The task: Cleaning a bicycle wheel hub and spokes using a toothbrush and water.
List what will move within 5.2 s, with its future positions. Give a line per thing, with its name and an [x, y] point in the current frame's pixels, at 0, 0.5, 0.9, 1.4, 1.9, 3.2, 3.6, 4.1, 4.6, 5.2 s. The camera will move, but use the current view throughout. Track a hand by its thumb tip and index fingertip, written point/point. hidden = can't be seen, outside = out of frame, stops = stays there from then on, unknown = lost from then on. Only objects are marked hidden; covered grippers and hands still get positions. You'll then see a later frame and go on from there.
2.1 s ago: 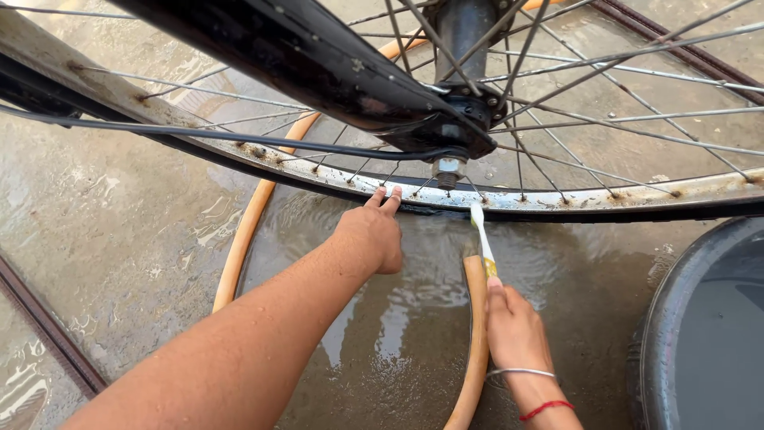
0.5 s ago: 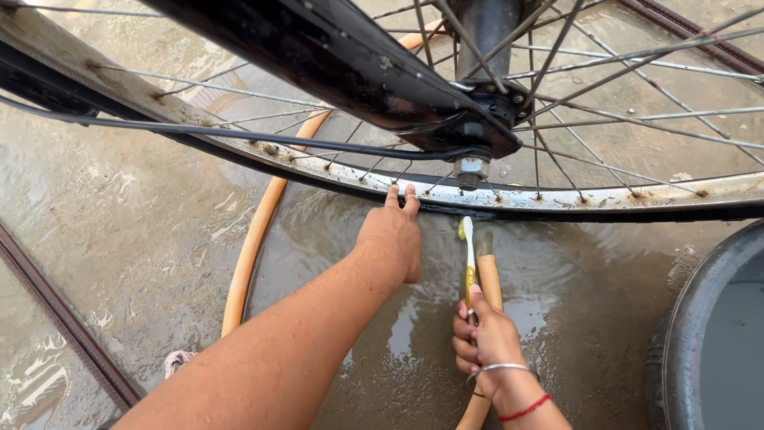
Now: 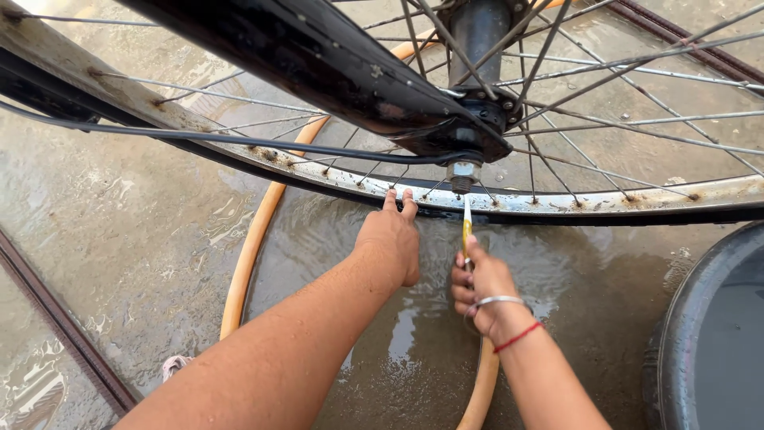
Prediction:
white and yellow toothbrush: [467, 231] [473, 246] [468, 269] [451, 275] [465, 259] [465, 228] [465, 237] [461, 231] [456, 255] [454, 256]
right hand: [472, 237]/[464, 264] [478, 260]/[467, 289] [475, 286]/[463, 315] [459, 290]/[449, 319] [470, 276]/[458, 305] [469, 241]/[459, 268] [468, 250]/[455, 277] [464, 241]/[454, 268] [459, 270]/[446, 298] [456, 274]/[440, 300]

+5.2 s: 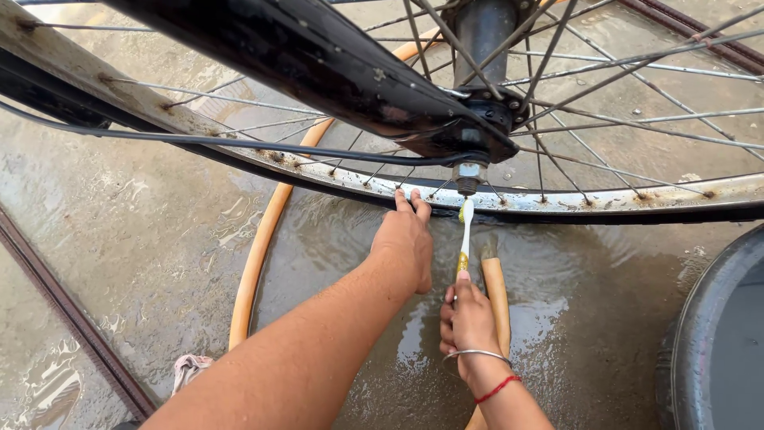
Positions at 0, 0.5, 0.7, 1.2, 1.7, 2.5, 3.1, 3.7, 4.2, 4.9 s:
white and yellow toothbrush: [463, 257] [460, 259] [471, 231] [457, 244] [444, 237] [442, 255] [441, 245] [438, 227] [428, 240] [443, 221]
left hand: [415, 272]/[409, 226] [417, 274]/[406, 228] [418, 274]/[407, 230] [420, 274]/[407, 230] [421, 274]/[409, 228] [424, 278]/[410, 229] [422, 276]/[408, 229] [420, 249]/[413, 237] [401, 241]/[402, 222] [420, 247]/[410, 222]
right hand: [465, 274]/[449, 300] [463, 275]/[447, 303] [474, 241]/[461, 267] [460, 258]/[450, 288] [449, 251]/[439, 279] [445, 271]/[435, 302] [445, 260]/[435, 291] [441, 238]/[443, 262] [431, 252]/[424, 284] [448, 234]/[439, 262]

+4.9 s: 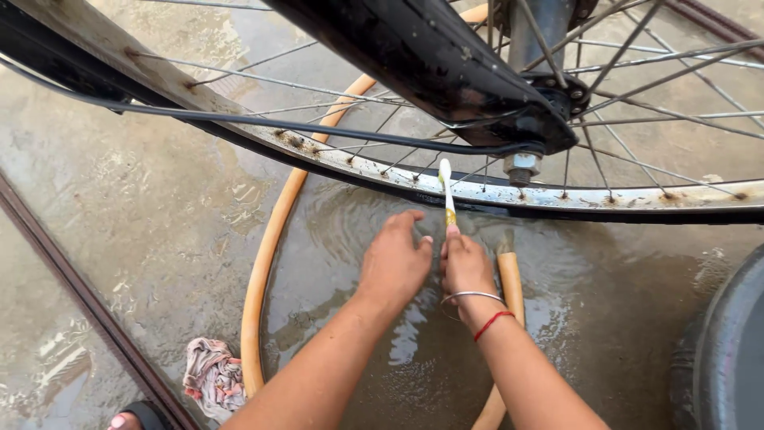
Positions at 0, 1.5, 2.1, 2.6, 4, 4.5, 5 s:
white and yellow toothbrush: [450, 214] [461, 239] [461, 228] [472, 212] [494, 224] stops
left hand: [427, 240]/[416, 214] [446, 231]/[430, 200] [422, 233]/[420, 217] [421, 231]/[421, 213] [418, 218]/[411, 211] [417, 219]/[409, 209] [420, 225]/[411, 213]
right hand: [454, 228]/[443, 256] [458, 254]/[435, 278] [461, 242]/[446, 274] [474, 228]/[460, 252] [500, 237]/[512, 257] stops

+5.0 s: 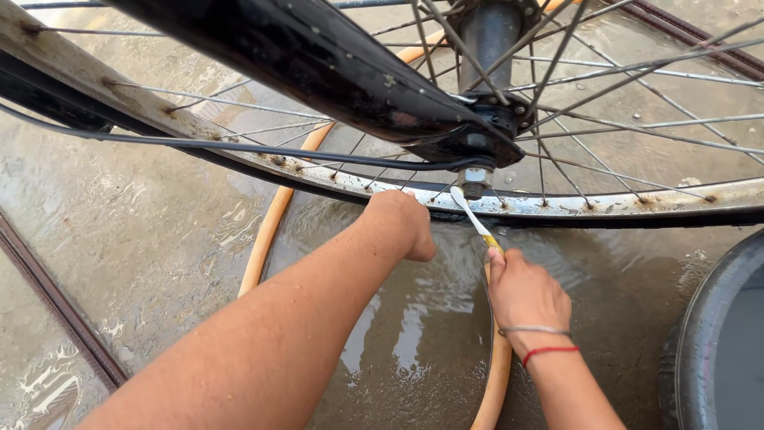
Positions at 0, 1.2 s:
white and yellow toothbrush: [489, 239] [506, 264]
right hand: [494, 251]/[509, 270] [513, 280]/[518, 300]

